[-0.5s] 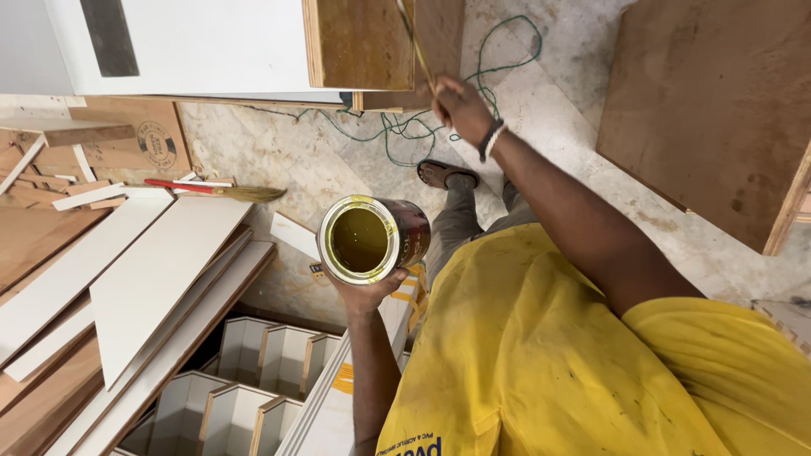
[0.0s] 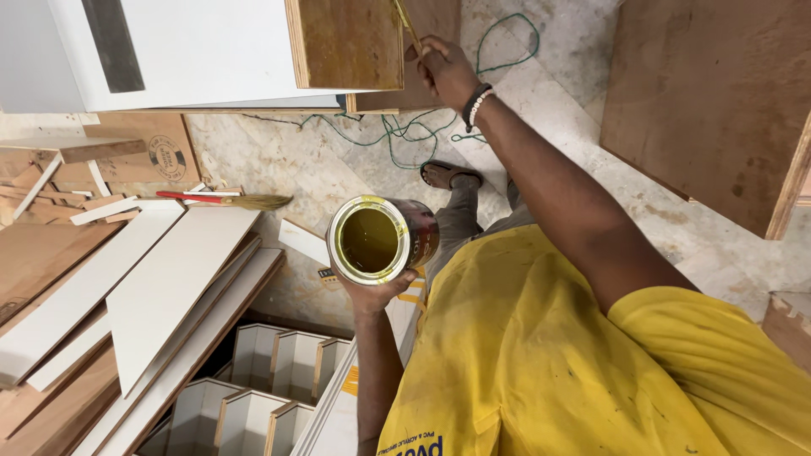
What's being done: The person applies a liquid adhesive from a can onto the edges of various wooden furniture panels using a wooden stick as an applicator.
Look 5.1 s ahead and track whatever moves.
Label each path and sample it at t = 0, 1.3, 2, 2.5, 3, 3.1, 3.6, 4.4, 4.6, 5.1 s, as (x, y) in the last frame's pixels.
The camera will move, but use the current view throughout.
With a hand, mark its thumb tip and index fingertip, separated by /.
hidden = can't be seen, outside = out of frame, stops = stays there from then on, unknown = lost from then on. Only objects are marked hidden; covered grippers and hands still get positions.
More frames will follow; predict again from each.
open metal adhesive can: (378, 238) (370, 230) (388, 219) (402, 207) (405, 208) (407, 207) (402, 206) (389, 206) (394, 195) (397, 189)
wooden applicator stick: (409, 28) outside (448, 10) (465, 151) (441, 178) (435, 187) (476, 154) (480, 3) outside outside
left hand: (411, 273)/(352, 219) (408, 264)/(344, 205) (431, 246)/(355, 196) (440, 241)/(363, 183) (445, 242)/(366, 185) (445, 243)/(367, 185) (445, 244)/(363, 187) (433, 243)/(362, 178) (439, 231)/(365, 169) (440, 221)/(365, 164)
right hand: (427, 54)/(413, 65) (455, 21)/(447, 21) (467, 45)/(443, 43) (555, 93)/(481, 90) (513, 158)/(469, 142) (497, 170)/(469, 149) (545, 131)/(524, 120) (518, 51)/(492, 63) (459, 22)/(449, 17) outside

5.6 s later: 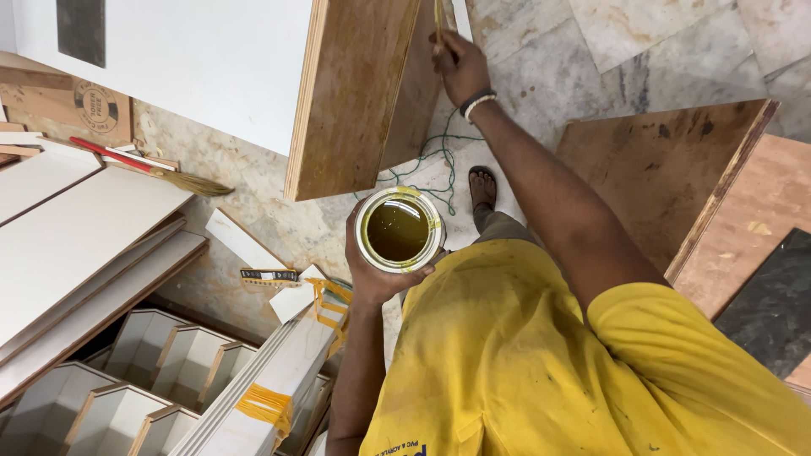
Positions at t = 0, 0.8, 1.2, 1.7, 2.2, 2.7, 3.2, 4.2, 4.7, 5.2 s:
open metal adhesive can: (398, 229) (392, 230) (390, 231) (393, 231) (385, 240) (375, 262) (358, 288) (330, 294) (115, 227) outside
wooden applicator stick: (438, 20) (446, 10) (455, 5) (412, 46) (411, 55) (406, 188) (497, 200) (429, 171) (121, 116) outside
left hand: (431, 268)/(373, 198) (427, 266)/(366, 202) (425, 266)/(366, 203) (424, 268)/(369, 201) (416, 276)/(359, 211) (401, 302)/(351, 230) (375, 330)/(342, 254) (343, 337)/(311, 260) (139, 258)/(94, 205) outside
right hand: (436, 47)/(431, 41) (456, 8)/(437, 38) outside/(445, 18) (431, 61)/(412, 92) (424, 74)/(408, 108) (418, 203)/(418, 218) (511, 220)/(474, 234) (421, 224)/(415, 219) (153, 167)/(144, 149) outside

